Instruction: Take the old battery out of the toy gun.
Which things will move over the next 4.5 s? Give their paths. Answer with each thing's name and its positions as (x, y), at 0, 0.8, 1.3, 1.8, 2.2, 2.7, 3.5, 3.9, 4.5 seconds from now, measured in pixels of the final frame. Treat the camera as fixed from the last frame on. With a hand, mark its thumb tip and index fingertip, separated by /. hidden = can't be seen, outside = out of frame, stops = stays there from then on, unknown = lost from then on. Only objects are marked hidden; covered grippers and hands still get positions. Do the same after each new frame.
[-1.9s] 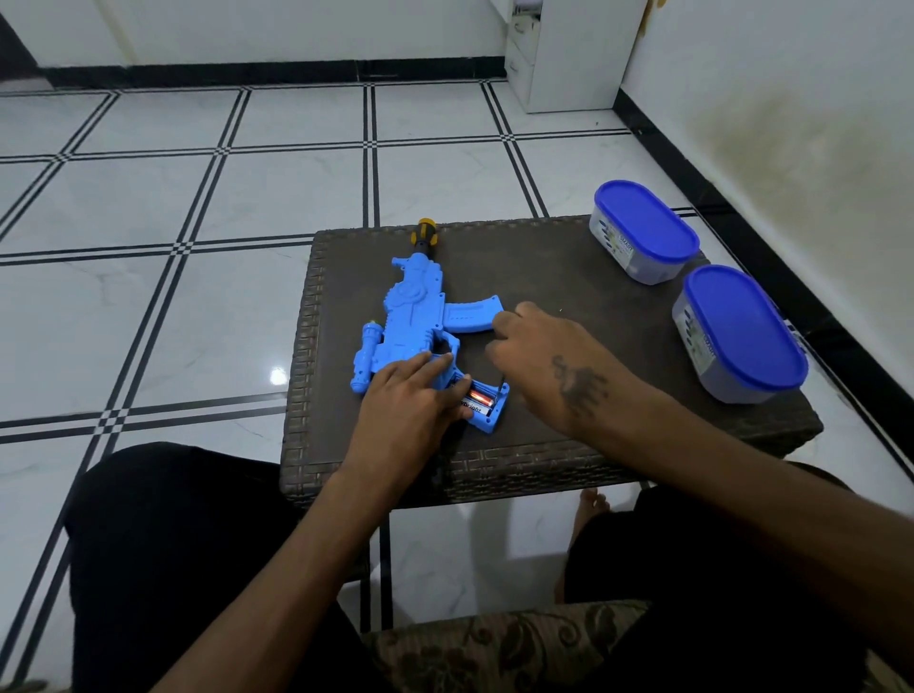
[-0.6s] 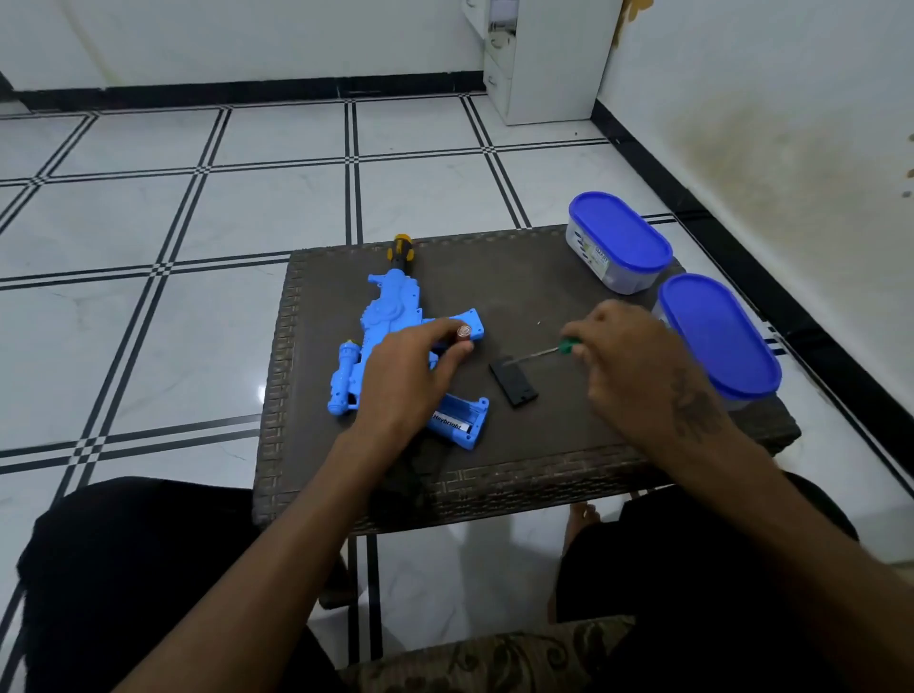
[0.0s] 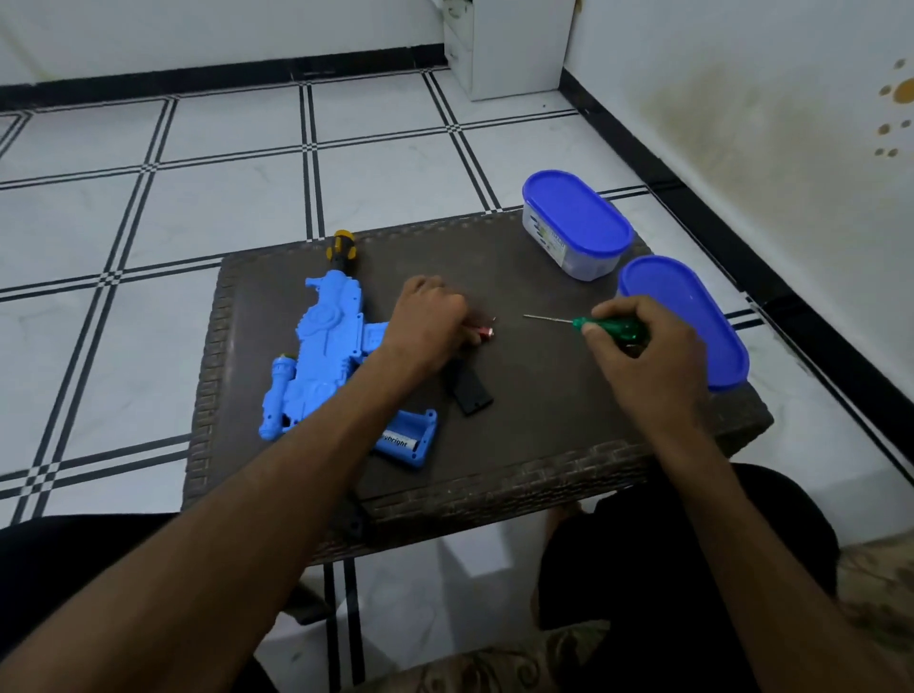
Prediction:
green-handled screwdriver: (593, 324) (437, 385) (425, 390) (435, 393) (468, 402) (453, 391) (472, 406) (486, 394) (602, 324)
red battery: (481, 332) hidden hidden (461, 342) stops
white battery: (400, 439) (400, 439) (400, 439) (400, 439) (400, 439) (400, 439) (400, 439) (387, 435) (530, 365)
left hand: (478, 329)/(473, 311) (392, 454)/(395, 431) (392, 453)/(397, 435) (396, 451)/(402, 433) (392, 449)/(403, 429) (394, 452)/(403, 428) (394, 450)/(403, 428) (405, 443)/(405, 422) (516, 369)/(517, 363)
right hand: (589, 321)/(595, 310) (417, 378)/(429, 380) (401, 384)/(418, 390) (416, 388)/(429, 397) (467, 380)/(464, 397) (442, 371)/(445, 382) (481, 379)/(473, 393) (496, 366)/(488, 380) (604, 307)/(607, 303)

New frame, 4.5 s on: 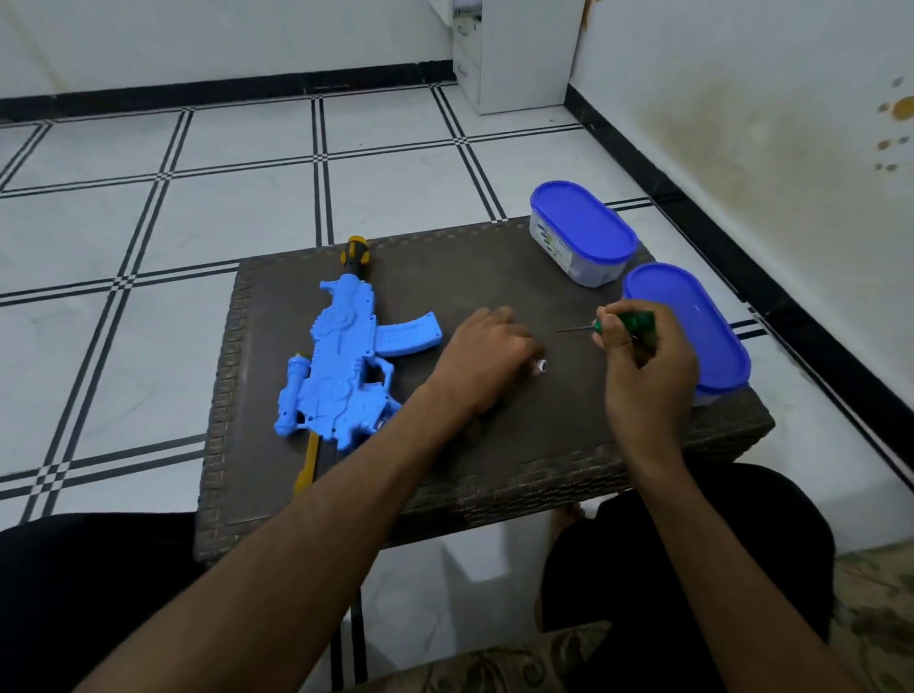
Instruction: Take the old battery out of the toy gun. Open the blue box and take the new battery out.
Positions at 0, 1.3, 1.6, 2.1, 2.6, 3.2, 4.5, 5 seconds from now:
blue toy gun: (340, 364) (348, 319) (356, 301) (337, 312) (325, 319) (316, 322) stops
green-handled screwdriver: (608, 326) (461, 379) (456, 373) (454, 382) (438, 392) (440, 399) (431, 418) (436, 415)
left hand: (524, 370)/(526, 365) (340, 407)/(337, 332) (330, 405)/(344, 328) (327, 408)/(325, 331) (332, 409)/(317, 335) (333, 407)/(312, 337) (333, 405)/(312, 342) (331, 411)/(309, 345)
right hand: (611, 310)/(613, 306) (473, 354)/(468, 357) (468, 351)/(463, 354) (475, 368)/(467, 368) (453, 378)/(446, 379) (452, 391)/(450, 388) (426, 419)/(414, 409) (434, 416)/(421, 408)

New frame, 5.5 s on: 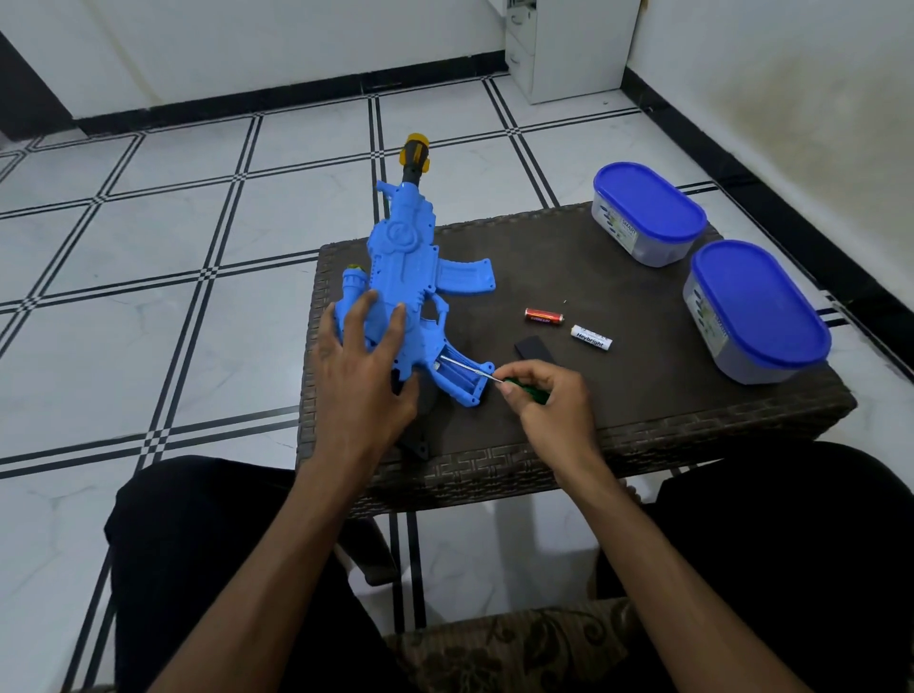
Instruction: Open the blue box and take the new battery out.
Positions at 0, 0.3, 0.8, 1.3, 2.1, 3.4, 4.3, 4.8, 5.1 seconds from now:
blue toy gun: (401, 293) (422, 269) (404, 318) stops
green-handled screwdriver: (503, 381) (503, 378) (504, 378) (476, 339) (457, 311) (514, 321) (616, 284) (662, 300) (639, 313)
white battery: hidden (450, 382) (450, 382) (450, 382) (450, 382) (455, 388) (488, 315) (578, 329) (575, 333)
left hand: (412, 374)/(397, 312) (401, 360)/(410, 298) (419, 382)/(394, 325) (434, 391)/(402, 338) (456, 387)/(444, 348) (437, 386)/(443, 371) (478, 308)/(481, 294) (568, 331)/(562, 324) (561, 331)/(564, 320)
right hand: (505, 384)/(494, 374) (502, 379)/(492, 372) (494, 379)/(487, 366) (470, 339)/(470, 332) (451, 299)/(449, 307) (520, 295)/(518, 303) (626, 267)/(625, 267) (657, 304)/(659, 293) (642, 325)/(627, 315)

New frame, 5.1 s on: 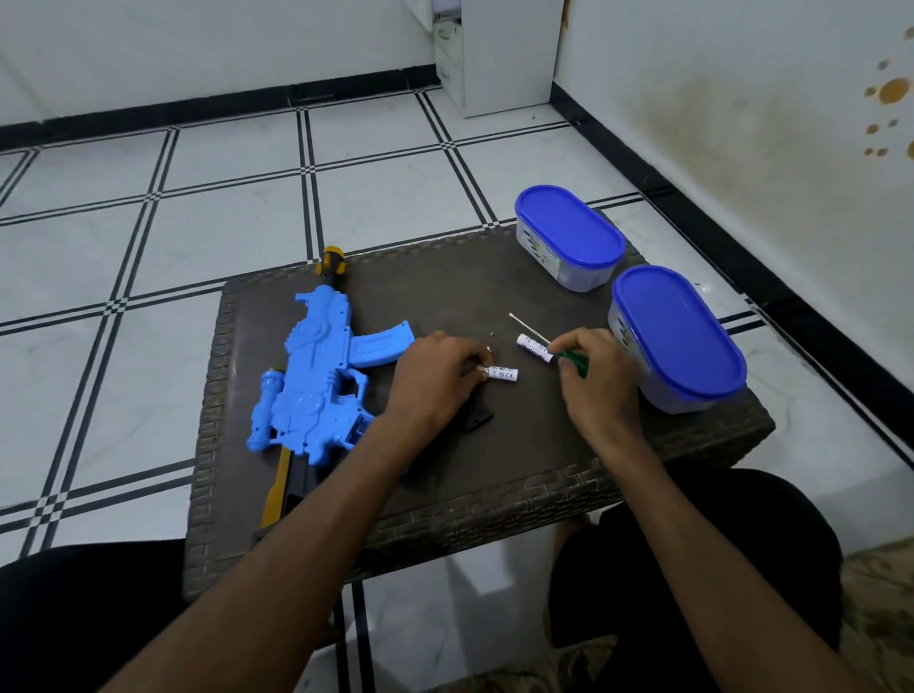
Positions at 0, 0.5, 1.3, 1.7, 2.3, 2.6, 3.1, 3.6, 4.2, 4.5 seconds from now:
clear oval plastic box: (668, 364) (668, 364) (668, 364) (668, 364) (637, 391) (637, 390) (640, 378) (636, 387) (644, 384) (635, 385)
blue oval lid: (680, 330) (680, 330) (680, 330) (680, 330) (649, 357) (649, 358) (655, 332) (651, 351) (668, 340) (662, 341)
closed plastic box with blue lid: (568, 237) (568, 237) (546, 239) (539, 249) stops
left hand: (486, 369)/(489, 357) (484, 360)/(484, 350) (482, 268)/(493, 260) (495, 293)/(502, 279) (633, 378)/(604, 333) (642, 424)/(605, 345) (636, 374)/(635, 336) (619, 453)/(584, 377) (669, 426)/(616, 371) (673, 429)/(603, 368)
right hand: (568, 358)/(551, 349) (554, 350)/(541, 341) (550, 273)/(580, 235) (563, 262)/(594, 231) (638, 317)/(659, 288) (643, 315)/(664, 297) (669, 302)/(669, 300) (627, 401)/(645, 341) (643, 408)/(654, 387) (643, 365)/(661, 378)

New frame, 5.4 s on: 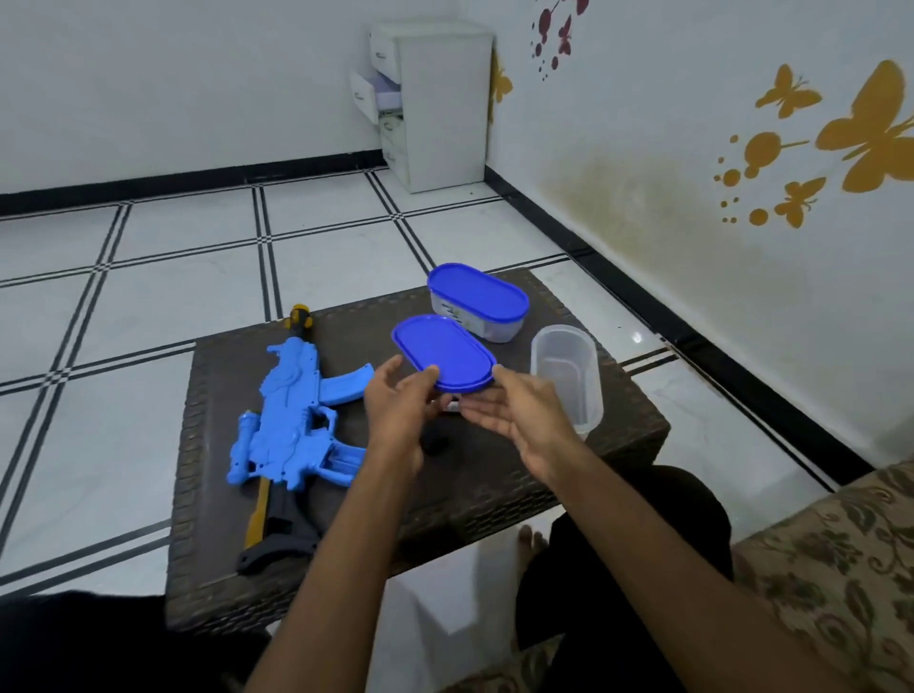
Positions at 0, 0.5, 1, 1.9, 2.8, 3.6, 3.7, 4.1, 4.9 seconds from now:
red battery: (423, 383) (423, 383) (417, 389) (427, 390) hidden hidden (406, 404) (488, 356) hidden
white battery: (460, 401) (460, 401) (460, 401) (460, 401) (483, 382) (539, 381) (539, 381) hidden hidden
white battery: (445, 406) (445, 406) (445, 406) (445, 406) (471, 368) hidden hidden hidden hidden
blue oval lid: (444, 351) (342, 373) (351, 387) (371, 389) (386, 384) (345, 382) (344, 383) (373, 373) (555, 350)
left hand: (436, 369)/(409, 359) (325, 391)/(299, 366) (331, 400)/(309, 377) (350, 399)/(330, 378) (365, 395)/(345, 372) (327, 397)/(302, 375) (324, 399)/(301, 376) (355, 388)/(333, 366) (570, 367)/(557, 343)
right hand: (495, 369)/(473, 380) (430, 407)/(409, 364) (423, 401)/(415, 385) (442, 395)/(432, 389) (464, 369)/(462, 353) (409, 408)/(413, 402) (404, 413)/(408, 402) (488, 360)/(481, 354) (561, 347)/(566, 336)

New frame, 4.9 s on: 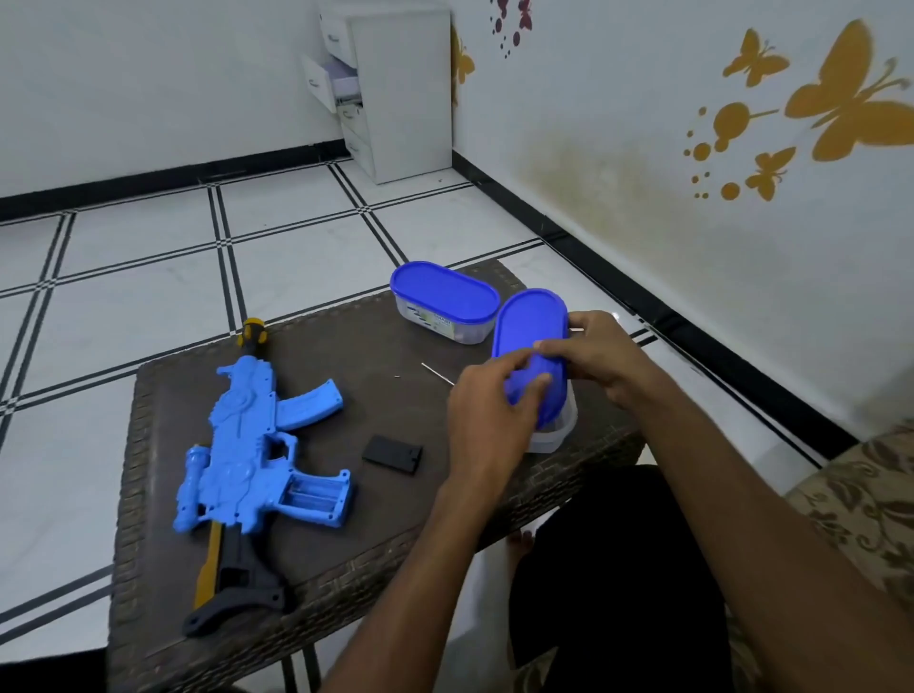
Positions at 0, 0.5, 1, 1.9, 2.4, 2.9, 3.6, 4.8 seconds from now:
clear oval plastic box: (543, 412) (534, 403) (536, 404) (535, 403) (534, 404) (533, 405) (555, 333) (510, 309)
blue oval lid: (530, 350) (532, 374) (535, 376) (534, 379) (534, 378) (534, 376) (562, 310) (517, 290)
closed plastic box with blue lid: (444, 302) (444, 302) (444, 302) (444, 302) (444, 302) (444, 302) (444, 298) (488, 369)
left hand: (546, 373)/(530, 347) (514, 378)/(510, 379) (513, 383)/(507, 394) (503, 332)/(504, 316) (506, 365)/(486, 350) (510, 378)/(498, 383) (491, 324)/(475, 288) (483, 388)/(474, 369)
right hand: (536, 348)/(541, 335) (558, 347)/(561, 357) (571, 354)/(561, 353) (559, 353)/(551, 312) (551, 358)/(582, 321) (540, 383)/(572, 358) (595, 305)/(592, 322) (519, 365)/(517, 342)

